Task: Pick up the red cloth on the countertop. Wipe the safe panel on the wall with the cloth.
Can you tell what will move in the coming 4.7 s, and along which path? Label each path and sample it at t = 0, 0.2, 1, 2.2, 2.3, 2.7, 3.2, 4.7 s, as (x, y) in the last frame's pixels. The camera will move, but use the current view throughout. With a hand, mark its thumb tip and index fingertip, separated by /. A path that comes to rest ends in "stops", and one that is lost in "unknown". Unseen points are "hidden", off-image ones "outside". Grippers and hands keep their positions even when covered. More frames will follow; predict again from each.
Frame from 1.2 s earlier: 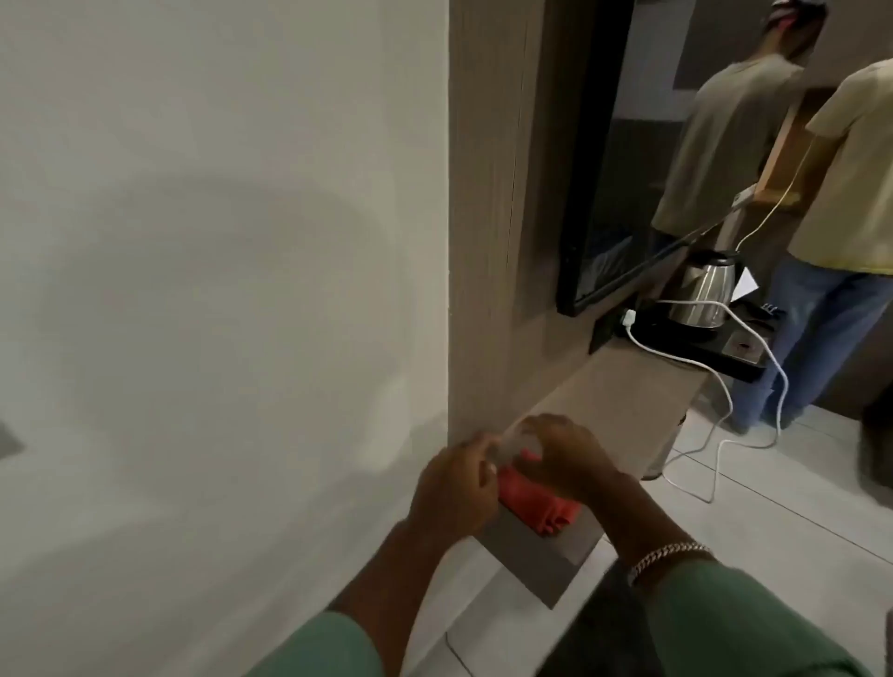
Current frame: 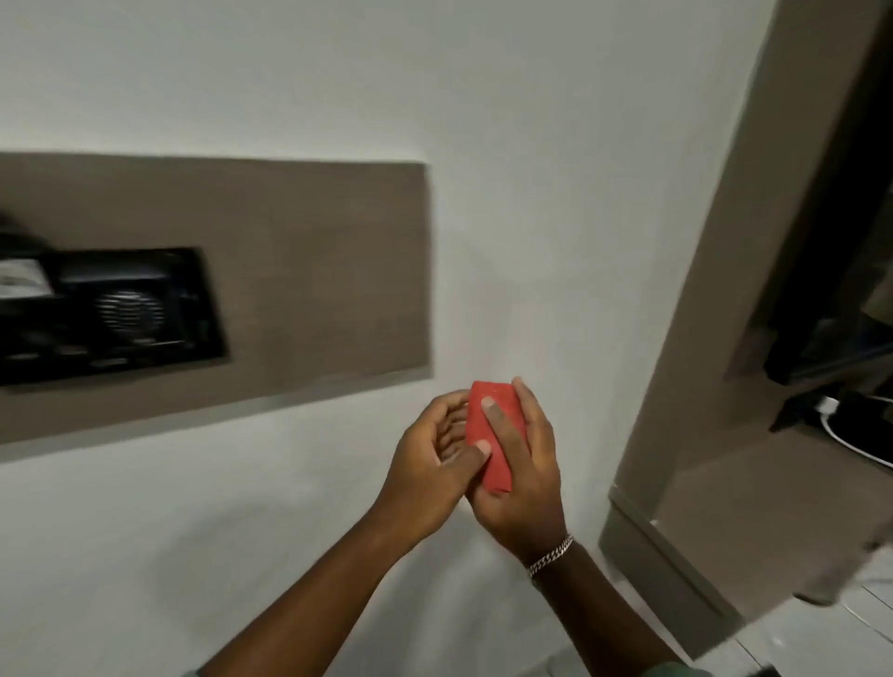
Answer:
red cloth: (495, 433) (316, 384) (31, 304) (52, 292) (61, 287) (62, 273) (109, 315) outside
left hand: (484, 443)/(480, 393) (224, 376)/(221, 299) outside outside outside outside outside outside
right hand: (468, 445)/(490, 390) (316, 407)/(335, 332) (98, 317)/(138, 257) (154, 313)/(138, 269) (152, 310)/(138, 269) (162, 309)/(136, 276) (174, 326)/(200, 272) (48, 374)/(30, 309)

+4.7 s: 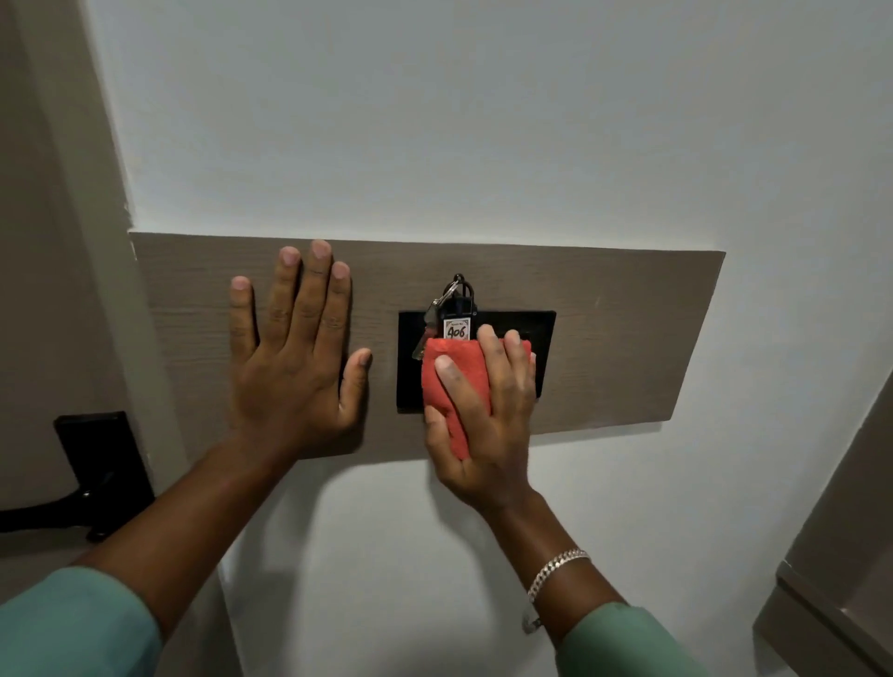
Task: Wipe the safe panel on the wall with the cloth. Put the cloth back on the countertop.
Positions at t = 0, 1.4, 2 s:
red cloth: (462, 388) (791, 540) outside
left hand: (360, 342)/(329, 260) (801, 527)/(780, 520) outside/(856, 617)
right hand: (437, 403)/(449, 355) (826, 551)/(850, 529) outside

